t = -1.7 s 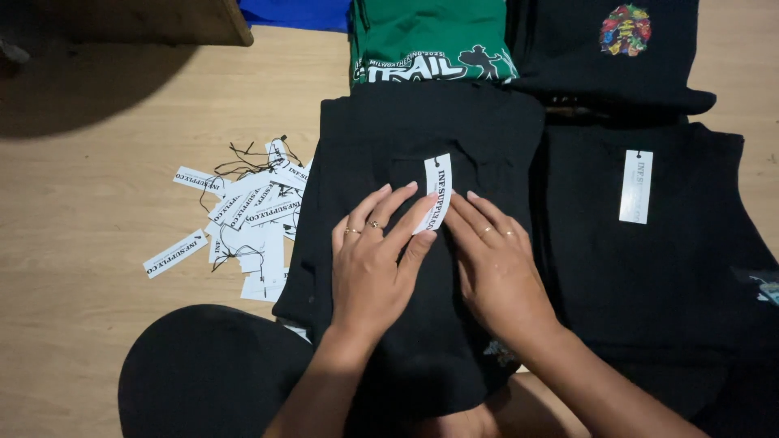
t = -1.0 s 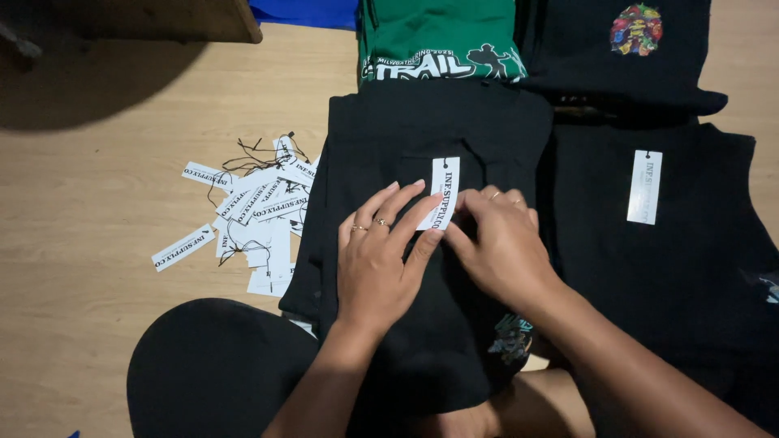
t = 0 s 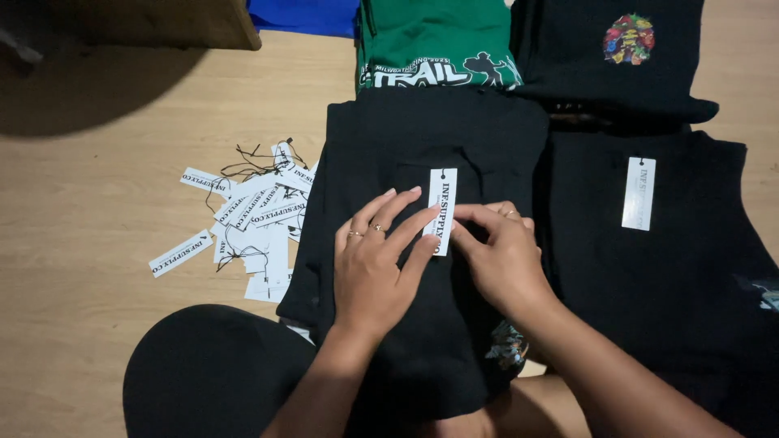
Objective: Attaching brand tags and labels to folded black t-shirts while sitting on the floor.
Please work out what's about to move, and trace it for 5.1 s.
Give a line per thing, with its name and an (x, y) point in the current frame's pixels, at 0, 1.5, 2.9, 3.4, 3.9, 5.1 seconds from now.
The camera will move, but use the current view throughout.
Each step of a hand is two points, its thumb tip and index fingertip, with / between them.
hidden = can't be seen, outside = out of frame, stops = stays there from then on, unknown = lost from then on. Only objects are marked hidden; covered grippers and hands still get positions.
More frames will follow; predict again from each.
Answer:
left hand: (437, 236)/(439, 210) (422, 229)/(396, 174) (447, 251)/(439, 199) (433, 235)/(433, 195) (421, 237)/(430, 196) (389, 295)/(320, 277)
right hand: (447, 225)/(447, 215) (477, 222)/(491, 175) (442, 255)/(440, 216) (441, 258)/(441, 210) (443, 261)/(469, 194) (485, 298)/(531, 274)

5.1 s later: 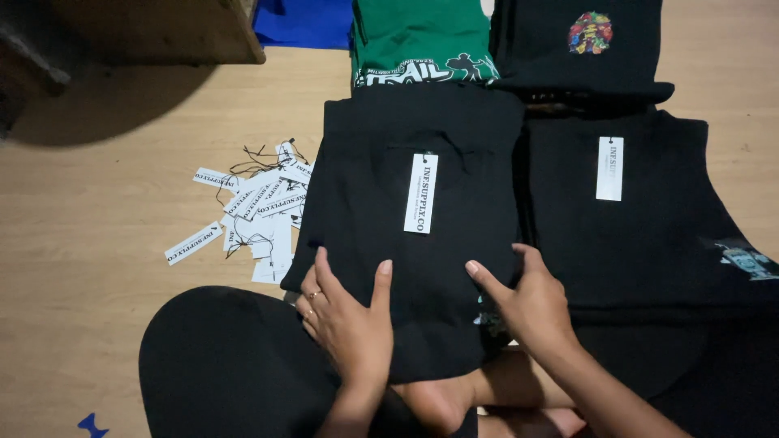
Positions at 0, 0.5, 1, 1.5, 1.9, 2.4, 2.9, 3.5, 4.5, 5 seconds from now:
white INF.SUPPLY.CO hang tag: (421, 193) (427, 202) (432, 206) (559, 144) (645, 137) (632, 156) stops
folded black t-shirt with small teal logo: (416, 253) (420, 268) (425, 273) (544, 221) (644, 204) (630, 210) (639, 211) stops
folded black t-shirt with banana print: hidden hidden (413, 191) (413, 191) (413, 191) (413, 191) (413, 191) (418, 198) (427, 204) (426, 203)
left hand: (383, 263)/(320, 251) (351, 262)/(319, 261) (363, 275)/(330, 227) (470, 214)/(479, 168) (575, 191)/(574, 145) (574, 236)/(547, 181) (436, 186)/(413, 148) (339, 204)/(315, 217) (370, 166)/(326, 184) (371, 169)/(331, 196)
right hand: (472, 266)/(516, 247) (499, 269)/(510, 285) (497, 281)/(516, 239) (652, 221)/(665, 199) (752, 195)/(758, 195) (708, 202)/(735, 212) (526, 197)/(537, 166) (463, 236)/(513, 237) (463, 193)/(506, 209) (468, 194)/(511, 214)

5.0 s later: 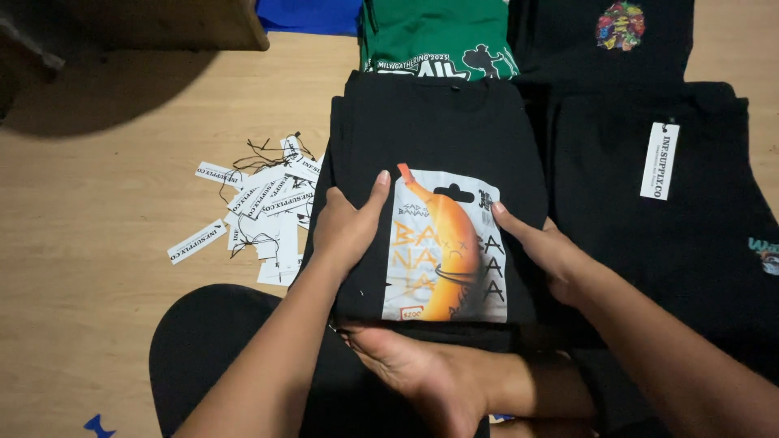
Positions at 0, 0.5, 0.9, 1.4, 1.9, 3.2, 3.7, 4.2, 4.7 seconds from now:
folded black t-shirt with banana print: (441, 207) (454, 230) (454, 316) (454, 314) (454, 314) (451, 315) (454, 318) (478, 349) (478, 349)
left hand: (384, 171)/(339, 196) (378, 189)/(331, 202) (383, 293)/(316, 255) (456, 234)/(436, 182) (433, 237)/(436, 190) (395, 249)/(343, 233) (395, 253)/(348, 238) (428, 293)/(438, 229) (453, 298)/(459, 243)
right hand: (486, 200)/(528, 219) (513, 215)/(547, 225) (528, 363)/(574, 314) (546, 336)/(586, 355) (444, 243)/(443, 195) (496, 253)/(524, 224) (503, 248)/(545, 229) (531, 351)/(555, 271) (457, 294)/(466, 242)

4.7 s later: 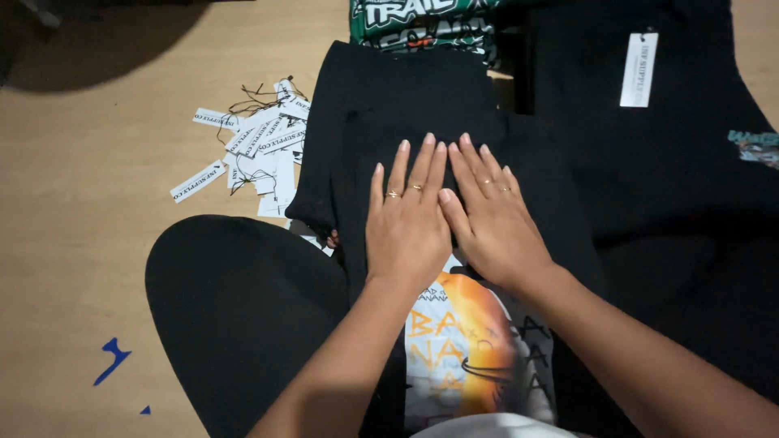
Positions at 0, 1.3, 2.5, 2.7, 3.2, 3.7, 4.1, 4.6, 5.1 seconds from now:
white INF.SUPPLY.CO hang tag: hidden (288, 167) (283, 193) (283, 183) (242, 135) (356, 174) (351, 182) (347, 184) (339, 181)
left hand: (440, 203)/(443, 147) (440, 178)/(443, 131) (270, 179)/(265, 186) (250, 164)/(249, 170) (286, 98)/(282, 107) (481, 135)/(477, 137) (472, 134)/(467, 135) (470, 135)/(471, 134) (446, 146)/(444, 144)
right hand: (442, 194)/(451, 150) (444, 174)/(449, 135) (435, 165)/(444, 120) (438, 165)/(445, 119) (439, 163)/(446, 119) (486, 155)/(475, 126) (472, 155)/(472, 148) (470, 152)/(473, 145) (481, 147)/(484, 145)

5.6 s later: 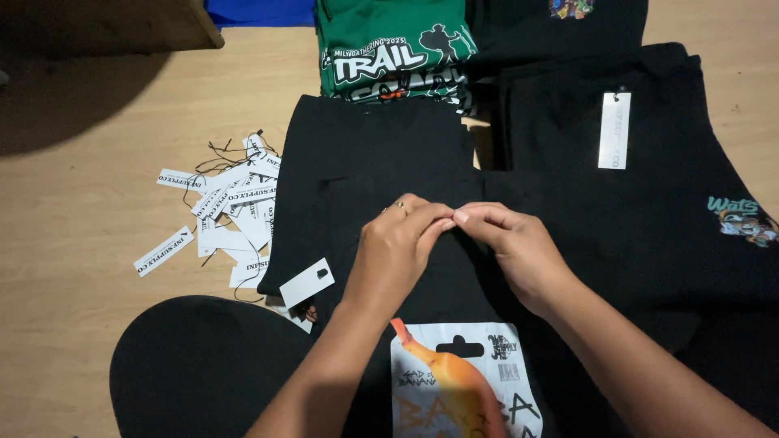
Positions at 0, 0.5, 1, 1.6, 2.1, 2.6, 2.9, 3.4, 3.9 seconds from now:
left hand: (450, 220)/(452, 212) (426, 203)/(425, 204) (436, 204)/(431, 202) (430, 209)/(441, 201) (434, 204)/(444, 205) (444, 203)/(448, 204) (446, 207)/(444, 204) stops
right hand: (456, 215)/(451, 217) (446, 208)/(447, 194) (451, 209)/(449, 201) (454, 212)/(452, 203) (452, 212)/(455, 204) stops

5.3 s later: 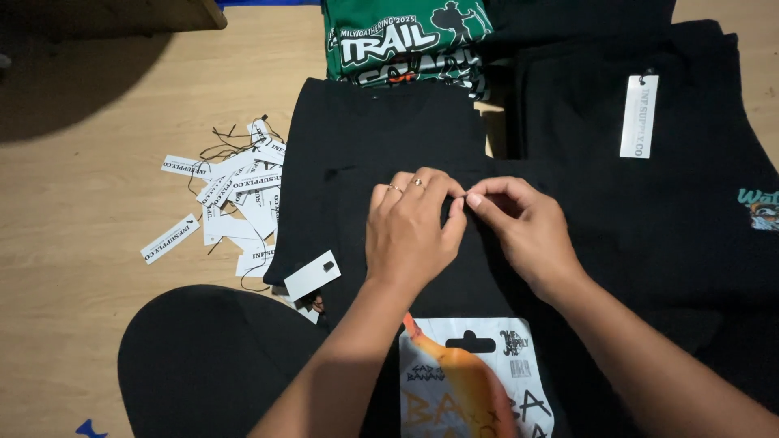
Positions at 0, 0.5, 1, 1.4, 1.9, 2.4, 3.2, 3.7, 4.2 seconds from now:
white INF.SUPPLY.CO hang tag: (313, 275) (323, 267) (386, 256) (421, 257) (433, 243) (468, 248) (452, 258) stops
left hand: (456, 203)/(458, 198) (468, 201)/(469, 193) (418, 238)/(399, 213) (423, 246)/(421, 231) (451, 243)/(443, 230) (421, 208)/(444, 200) (466, 209)/(455, 195) (463, 210)/(454, 211) (469, 205)/(454, 209)
right hand: (471, 199)/(470, 194) (493, 182)/(489, 179) (496, 183)/(495, 184) (487, 192)/(485, 187) (481, 224)/(476, 223) (484, 227)/(480, 224) (495, 221)/(487, 224) (473, 212)/(475, 198) (473, 241)/(471, 232)

